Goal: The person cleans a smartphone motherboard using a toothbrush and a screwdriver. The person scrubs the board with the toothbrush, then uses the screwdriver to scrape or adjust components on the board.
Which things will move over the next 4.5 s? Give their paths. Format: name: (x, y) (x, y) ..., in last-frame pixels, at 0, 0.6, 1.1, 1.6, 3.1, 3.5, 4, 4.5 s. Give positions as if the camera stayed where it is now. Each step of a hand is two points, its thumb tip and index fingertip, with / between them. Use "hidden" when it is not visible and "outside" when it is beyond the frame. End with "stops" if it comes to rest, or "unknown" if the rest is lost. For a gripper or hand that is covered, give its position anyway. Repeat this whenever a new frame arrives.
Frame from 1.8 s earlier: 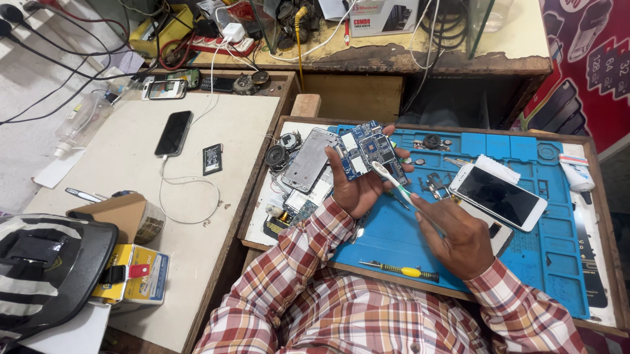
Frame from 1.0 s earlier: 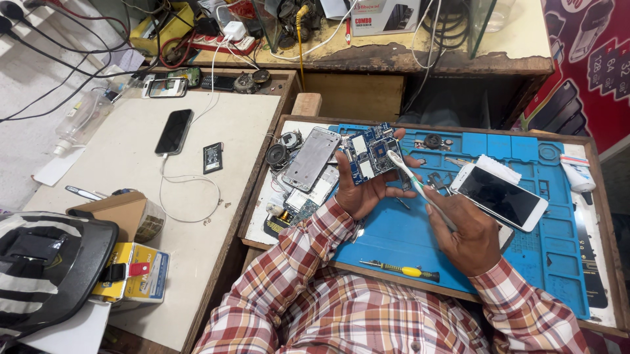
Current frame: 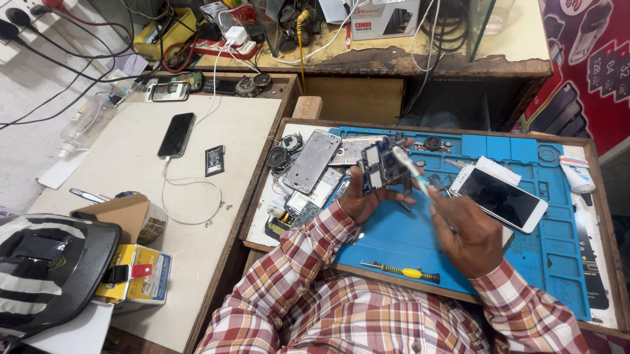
blue smartphone motherboard: (383, 163) (389, 166) (393, 170) (396, 167) (392, 169) stops
green and white toothbrush: (424, 185) (448, 177) (438, 185) (447, 180) (440, 183) (442, 181) (441, 180) (435, 185)
left hand: (350, 171)/(406, 144) (359, 184)/(408, 147) (372, 195)/(411, 159) (387, 199)/(407, 147) (372, 199)/(410, 157) stops
right hand: (433, 212)/(431, 187) (454, 198)/(458, 176) (450, 205)/(448, 183) (458, 203)/(460, 181) (449, 204)/(449, 184) (450, 204)/(451, 183) (451, 203)/(451, 182) (444, 210)/(444, 187)

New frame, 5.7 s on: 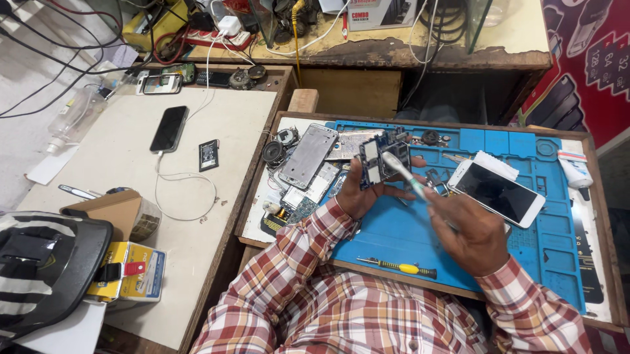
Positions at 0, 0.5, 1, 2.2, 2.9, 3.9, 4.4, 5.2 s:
blue smartphone motherboard: (383, 158) (388, 165) (364, 147) (389, 168) (389, 170) (389, 166) (381, 158) (383, 161)
green and white toothbrush: (416, 187) (433, 182) (406, 191) (427, 181) (425, 184) (429, 182) (413, 190) (420, 185)
left hand: (349, 161)/(406, 141) (353, 163)/(416, 146) (320, 149)/(387, 124) (357, 178)/(411, 147) (359, 182)/(412, 147) (354, 174)/(411, 151) (346, 168)/(402, 136) (352, 176)/(406, 141)
right hand: (431, 213)/(426, 189) (444, 205)/(443, 182) (422, 220)/(415, 192) (436, 206)/(436, 180) (434, 206)/(432, 185) (434, 207)/(437, 180) (426, 216)/(424, 191) (430, 209)/(428, 188)

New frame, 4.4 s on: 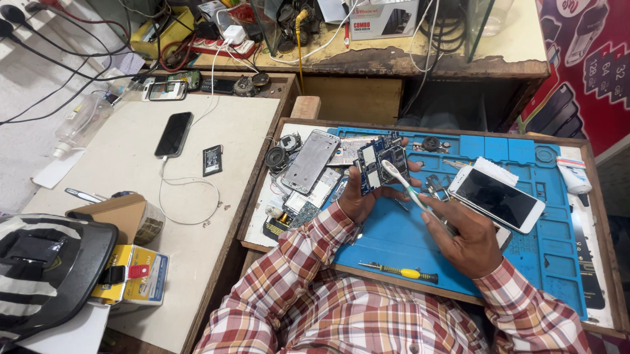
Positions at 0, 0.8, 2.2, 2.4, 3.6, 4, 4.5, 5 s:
blue smartphone motherboard: (382, 162) (384, 165) (378, 160) (382, 160) (376, 156) (378, 157) (360, 157) (358, 149)
green and white toothbrush: (413, 194) (420, 189) (416, 193) (435, 185) (427, 187) (457, 169) (405, 211) (405, 211)
left hand: (347, 171)/(403, 141) (353, 179)/(406, 146) (342, 159)/(403, 144) (346, 160)/(406, 150) (335, 157)/(396, 132) (333, 144)/(386, 126) (312, 151)/(367, 126) (312, 151)/(361, 123)
right hand: (426, 219)/(424, 195) (430, 213)/(428, 192) (428, 216)/(423, 193) (441, 205)/(441, 182) (435, 209)/(434, 185) (466, 194)/(465, 173) (433, 219)/(432, 197) (458, 211)/(459, 205)

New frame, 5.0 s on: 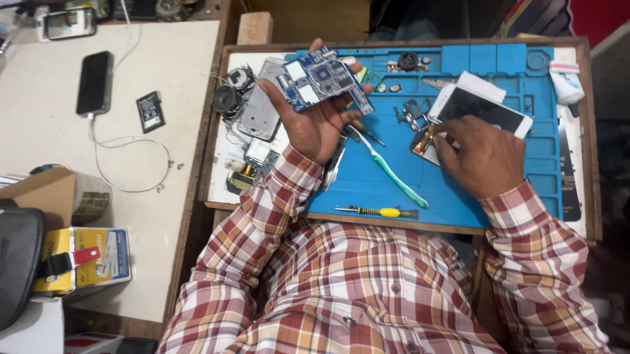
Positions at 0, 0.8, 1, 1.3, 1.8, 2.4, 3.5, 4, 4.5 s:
blue smartphone motherboard: (318, 79) (297, 53) (307, 70) (315, 75) (342, 83) (391, 101) (393, 107) (402, 96) (408, 90)
yellow and black screwdriver: (382, 211) (366, 203) (367, 212) (376, 211) (430, 118) hidden hidden hidden hidden
left hand: (259, 88)/(319, 42) (245, 71)/(280, 20) (255, 78)/(297, 31) (265, 71)/(315, 36) (301, 70)/(343, 39) (342, 77)/(307, 14) outside (18, 49)/outside (356, 74)/(349, 37)
right hand: (439, 141)/(440, 133) (373, 198)/(376, 184) (375, 209)/(372, 196) (382, 219)/(380, 206) (440, 120)/(429, 106) (429, 119)/(415, 131) (433, 124)/(423, 138) (440, 115)/(424, 128) (447, 110)/(428, 124)

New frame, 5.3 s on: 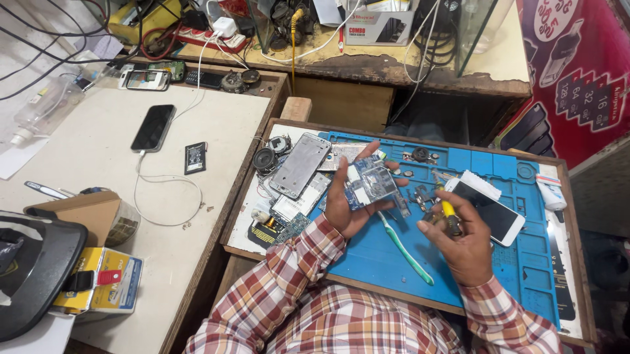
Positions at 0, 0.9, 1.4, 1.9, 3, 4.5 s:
blue smartphone motherboard: (370, 183) (392, 202) (396, 200) (396, 199) (391, 199) (382, 196)
yellow and black screwdriver: (446, 205) (463, 221) (450, 230) (454, 231) (437, 232) (447, 226)
left hand: (339, 158)/(377, 142) (365, 192)/(417, 177) (386, 224)/(416, 176) (388, 224)/(415, 175) (363, 199)/(410, 172) (337, 163)/(406, 168)
right hand: (426, 227)/(437, 197) (455, 219)/(452, 205) (444, 229)/(445, 215) (446, 229)/(441, 217) (429, 233)/(431, 215) (437, 225)/(442, 211)

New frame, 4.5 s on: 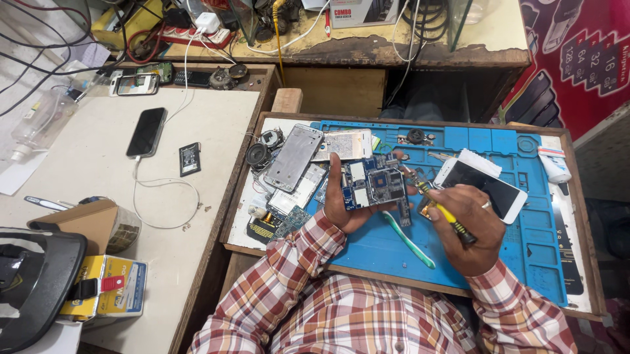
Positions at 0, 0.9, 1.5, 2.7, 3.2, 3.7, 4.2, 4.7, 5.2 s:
yellow and black screwdriver: (441, 208) (435, 214) (438, 209) (404, 228) (393, 228) (395, 226) (400, 227) (390, 232) (432, 212)
left hand: (325, 154)/(398, 152) (329, 154)/(401, 157) (331, 156)/(403, 160) (332, 156)/(408, 163) (338, 157)/(403, 160) (341, 157)/(411, 165) (337, 156)/(406, 162) (336, 155)/(407, 161) (323, 153)/(402, 159)
right hand: (432, 209)/(435, 194) (427, 216)/(429, 200) (430, 209)/(432, 194) (396, 230)/(395, 215) (384, 232)/(381, 217) (386, 231)/(387, 214) (391, 230)/(390, 214) (383, 238)/(379, 222) (422, 213)/(424, 199)

